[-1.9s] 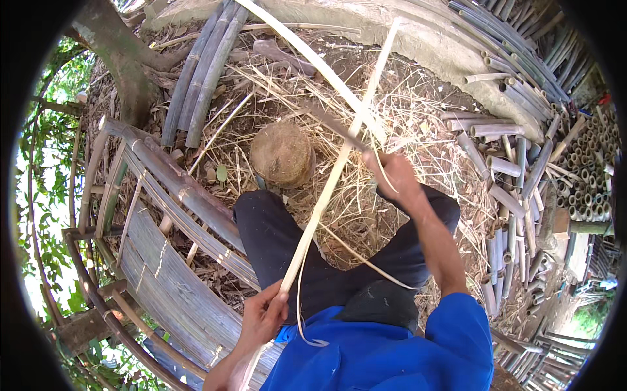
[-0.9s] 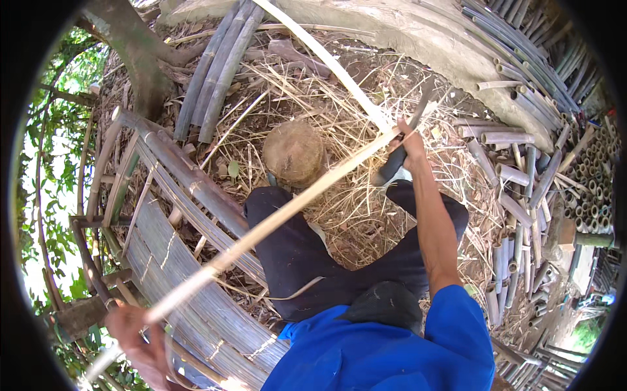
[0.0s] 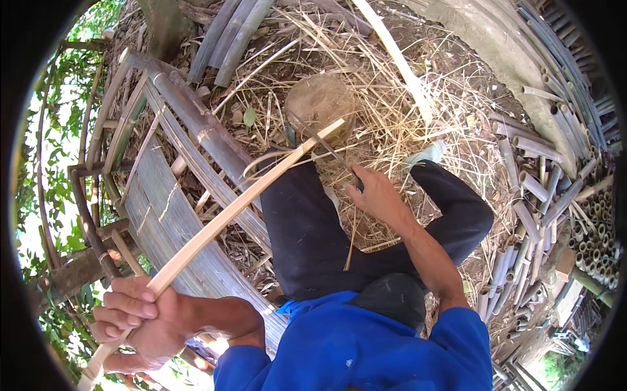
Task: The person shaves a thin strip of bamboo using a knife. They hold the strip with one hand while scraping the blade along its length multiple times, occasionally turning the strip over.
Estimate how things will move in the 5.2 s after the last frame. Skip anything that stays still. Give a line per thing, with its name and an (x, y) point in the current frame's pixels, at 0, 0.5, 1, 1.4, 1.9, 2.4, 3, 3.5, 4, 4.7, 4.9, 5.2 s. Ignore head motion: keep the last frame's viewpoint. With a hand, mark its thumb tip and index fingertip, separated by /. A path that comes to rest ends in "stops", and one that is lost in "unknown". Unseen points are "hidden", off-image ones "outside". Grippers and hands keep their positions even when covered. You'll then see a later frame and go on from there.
knife: (331, 152) (301, 173) (312, 165) (330, 140) (313, 150) (249, 211) (282, 188) (353, 134) (298, 181) (304, 149) (366, 148) (348, 152)
thin bamboo strip: (220, 221) (254, 210) (261, 208) (259, 204) (255, 204) (260, 201) (260, 197) (271, 193) (268, 200) (269, 204) (264, 203) (263, 198)
left hand: (108, 366)/(117, 331) outside/(165, 341) outside/(167, 352) outside/(161, 344) (152, 389)/(163, 343) (158, 389)/(176, 349) (151, 385)/(169, 346) (148, 385)/(156, 346) (153, 388)/(173, 353) (148, 383)/(163, 356) (142, 379)/(159, 350) (147, 381)/(161, 348)
right hand: (350, 183)/(353, 167) (319, 192)/(332, 174) (323, 187)/(332, 179) (343, 175)/(349, 167) (349, 170)/(355, 163) (304, 214)/(313, 204) (326, 186)/(330, 179) (353, 148)/(358, 148) (329, 197)/(331, 185) (334, 166)/(339, 162) (365, 164)/(369, 160) (354, 169)/(361, 164)

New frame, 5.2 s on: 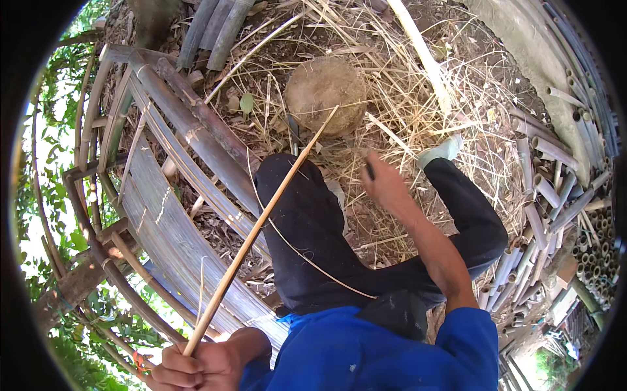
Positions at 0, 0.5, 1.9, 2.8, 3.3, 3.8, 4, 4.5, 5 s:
knife: (357, 152) (303, 180) (310, 194) (378, 143) (232, 319) (299, 164) (355, 136) (382, 133) (466, 110)
thin bamboo strip: (255, 233) (257, 231) (262, 237) (261, 228) (258, 239) (256, 231) (256, 229) (159, 50) hidden
left hand: outside outside outside outside outside outside outside (255, 57)/(247, 27) unknown
right hand: (362, 172)/(371, 166) (322, 199)/(330, 193) (321, 214)/(331, 211) (374, 160)/(379, 155) (307, 290)/(303, 280) (338, 179)/(341, 173) (355, 154)/(357, 150) (376, 142)/(387, 138) (452, 116)/(454, 123)

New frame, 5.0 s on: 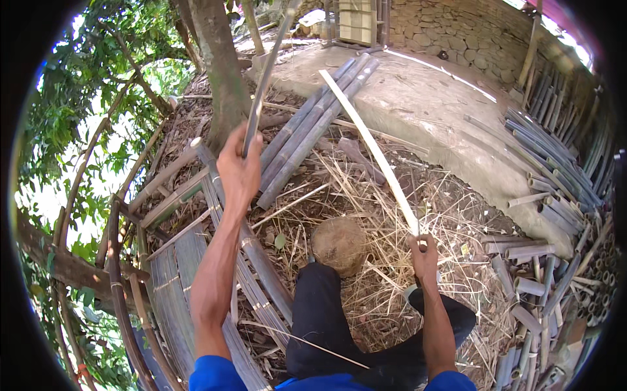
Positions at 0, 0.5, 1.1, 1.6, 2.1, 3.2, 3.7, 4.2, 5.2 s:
knife: (422, 235) (341, 248) (414, 202) (382, 243) (373, 257) (275, 273) (248, 310) (317, 252) (265, 261)
thin bamboo strip: (257, 108) (368, 204) (362, 264) (302, 284) (225, 264) (301, 274) (297, 273) (292, 273) (274, 275)
left hand: (261, 139)/(254, 131) (332, 272)/(334, 263) (295, 322)/(302, 336) (214, 322)/(221, 291) (62, 318)/(81, 328) (258, 347)/(265, 334) (249, 340)/(259, 335) (243, 323)/(250, 327) (232, 339)/(242, 334)
right hand: (413, 239)/(417, 246) (365, 261)/(376, 255) (410, 214)/(399, 220) (365, 246)/(357, 255) (379, 293)/(375, 273) (312, 306)/(320, 288) (314, 305)/(322, 296) (335, 286)/(342, 279) (302, 299)/(308, 295)

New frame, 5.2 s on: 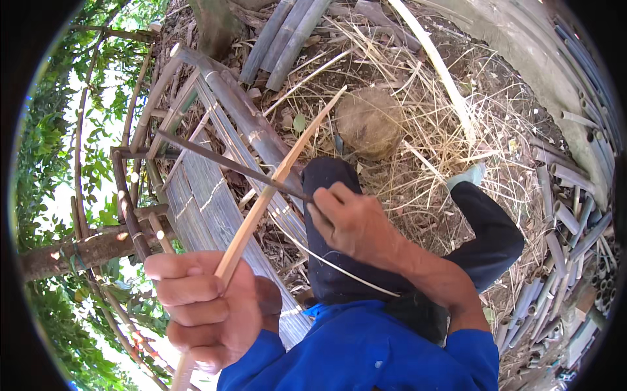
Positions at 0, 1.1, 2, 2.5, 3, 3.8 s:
knife: (257, 176) (348, 148) (329, 166) (365, 145) (385, 160) (406, 154)
thin bamboo strip: (250, 223) (253, 207) (260, 196) (229, 182) (242, 207) (301, 168)
left hand: (195, 366)/(218, 331) (183, 386)/(189, 341) outside/(153, 339) (99, 382)/(110, 344) unknown
right hand: (316, 222)/(323, 217) (360, 168)/(368, 162) (349, 180)/(350, 175) (369, 165)/(379, 156) (399, 201)/(408, 195) (403, 171)/(410, 167)

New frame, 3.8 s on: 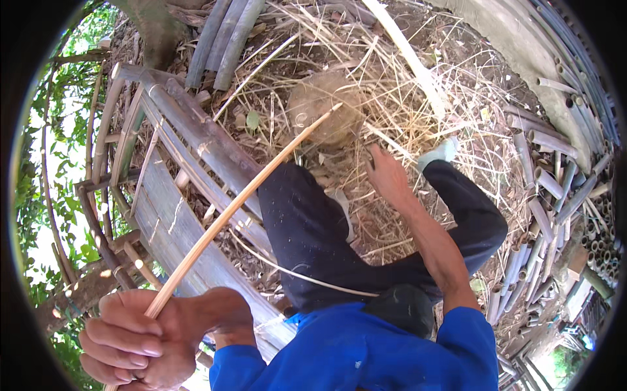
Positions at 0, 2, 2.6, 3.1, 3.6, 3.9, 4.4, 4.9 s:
knife: (366, 145) (315, 113) (342, 96) (419, 81) (455, 90) (452, 95) (466, 103) (438, 95)
thin bamboo strip: (233, 208) hidden (273, 170) (206, 189) (152, 271) (186, 252) (203, 277) (201, 258)
right hand: (365, 164)/(372, 159) (340, 140)/(351, 134) (330, 125)/(336, 129) (394, 110)/(406, 110) (427, 120)/(435, 126) (432, 129)/(439, 132) (443, 132)/(449, 135) (422, 133)/(429, 133)

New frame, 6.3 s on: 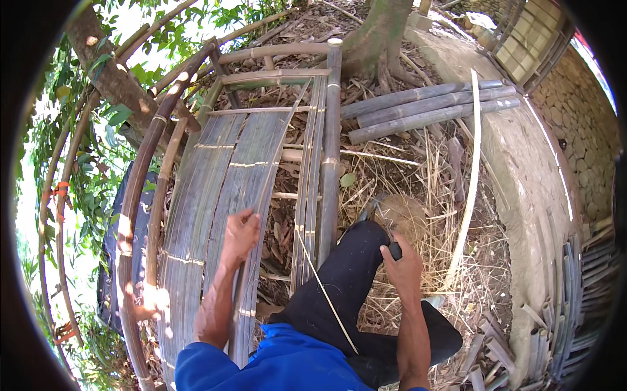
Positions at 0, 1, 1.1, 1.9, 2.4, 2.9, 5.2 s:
knife: (384, 233) (371, 207) (370, 205) (364, 261) (529, 260) (475, 259) (397, 264)
thin bamboo strip: (252, 210) (265, 208) (263, 212) (303, 207) stops
thin bamboo strip: hidden hidden hidden (277, 211) (277, 211) (282, 178) (348, 246)
left hand: (258, 215)/(262, 219) (270, 189)/(269, 200) (271, 191)/(269, 203) (260, 244)/(252, 234) (248, 222)/(251, 222) (311, 68)/(317, 76) (44, 215)/(68, 226)
right hand: (386, 248)/(396, 234) (374, 238)/(382, 224) (374, 240)/(382, 226) (361, 304)/(374, 295) (497, 270)/(505, 268) (451, 274)/(453, 278) (387, 296)/(400, 283)

